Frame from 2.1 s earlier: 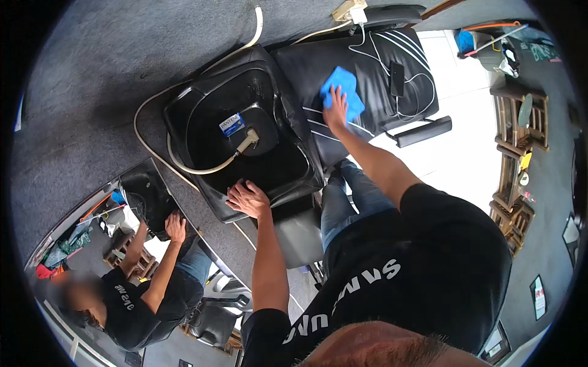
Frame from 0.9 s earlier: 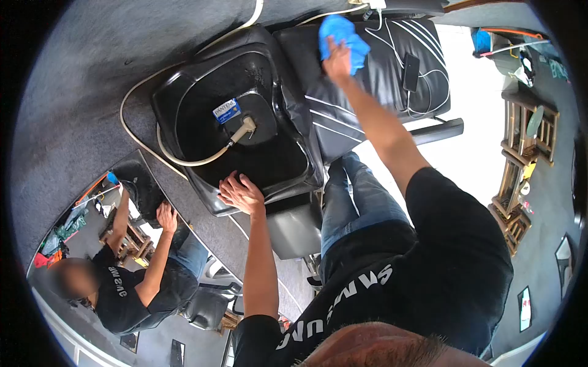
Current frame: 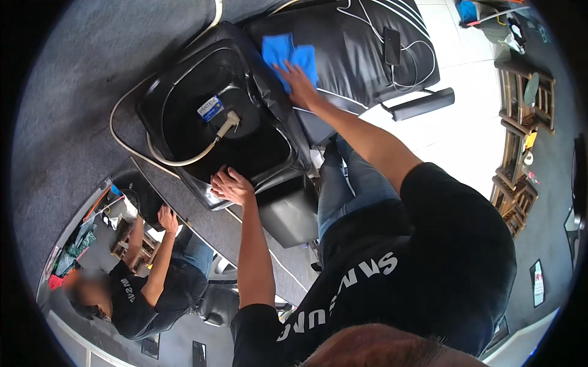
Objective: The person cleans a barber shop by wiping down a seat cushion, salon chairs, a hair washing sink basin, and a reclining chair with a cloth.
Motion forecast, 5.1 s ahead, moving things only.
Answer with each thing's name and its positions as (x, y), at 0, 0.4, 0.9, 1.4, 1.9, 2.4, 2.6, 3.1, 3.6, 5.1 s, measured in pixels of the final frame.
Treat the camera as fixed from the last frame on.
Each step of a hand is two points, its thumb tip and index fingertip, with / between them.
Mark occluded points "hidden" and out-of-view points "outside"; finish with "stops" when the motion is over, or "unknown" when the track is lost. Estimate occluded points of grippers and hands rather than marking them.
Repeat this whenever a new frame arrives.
blue cleaning cloth: (288, 58) (377, 105) (329, 135) (279, 46) (328, 136) (266, 32) (288, 67) (318, 174) (367, 115) (429, 102)
right hand: (289, 90)/(276, 67) (367, 121)/(368, 108) (321, 146)/(324, 134) (276, 61)/(275, 55) (331, 120)/(328, 123) (255, 40)/(256, 27) (295, 97)/(293, 80) (333, 155)/(323, 154) (376, 108)/(367, 104) (439, 117)/(436, 104)

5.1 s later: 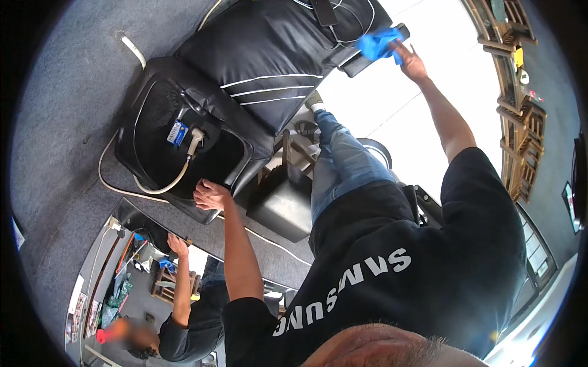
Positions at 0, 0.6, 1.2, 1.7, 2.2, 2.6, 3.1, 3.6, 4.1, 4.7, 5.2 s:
blue cleaning cloth: (380, 45) (338, 69) (421, 48) (349, 71) (326, 81) (274, 118) (227, 84) (252, 89) (201, 55) (226, 57) (238, 79)
right hand: (398, 56)/(389, 43) (344, 85)/(335, 76) (429, 51)/(431, 47) (364, 68)/(360, 66) (318, 92)/(324, 84) (276, 117)/(277, 108) (230, 92)/(232, 86) (246, 80)/(247, 82) (192, 66)/(202, 63) (221, 49)/(221, 55) (248, 103)/(236, 94)

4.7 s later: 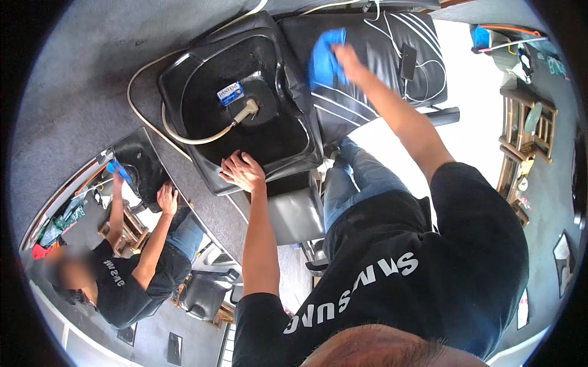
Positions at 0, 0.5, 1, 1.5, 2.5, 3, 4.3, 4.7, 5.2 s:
blue cleaning cloth: (325, 57) (325, 82) (374, 56) (352, 120) (351, 113) (391, 155) (456, 185) (460, 188) (485, 150)
left hand: (243, 154)/(237, 153) (244, 153)/(238, 151) (244, 153)/(239, 152) (244, 154)/(239, 152) (244, 153)/(239, 152) (245, 156)/(238, 156) (360, 177)/(357, 172) (406, 168)/(398, 165) (416, 119)/(410, 118)
right hand: (327, 48)/(322, 52) (321, 107)/(317, 94) (379, 60)/(376, 58) (345, 146)/(342, 122) (341, 129)/(343, 110) (404, 169)/(402, 160) (453, 186)/(452, 187) (464, 179)/(463, 182) (481, 150)/(478, 155)

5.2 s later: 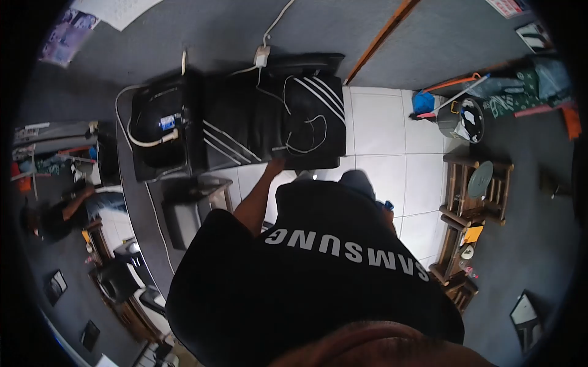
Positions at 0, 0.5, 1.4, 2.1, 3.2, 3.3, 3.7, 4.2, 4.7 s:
blue cleaning cloth: (387, 206) (382, 104) (302, 60) (322, 57) (267, 53) (273, 53) (261, 54) (262, 51) (281, 50)
left hand: (283, 162)/(281, 162) (289, 180)/(287, 184) (300, 155)/(290, 172) stops
right hand: (379, 204)/(379, 211) (380, 99)/(379, 98) (304, 72)/(295, 61) (320, 54)/(310, 50) (280, 54)/(263, 52) (285, 53)/(269, 52) (273, 53)/(257, 51) (272, 52)/(258, 50) (289, 50)/(275, 47)

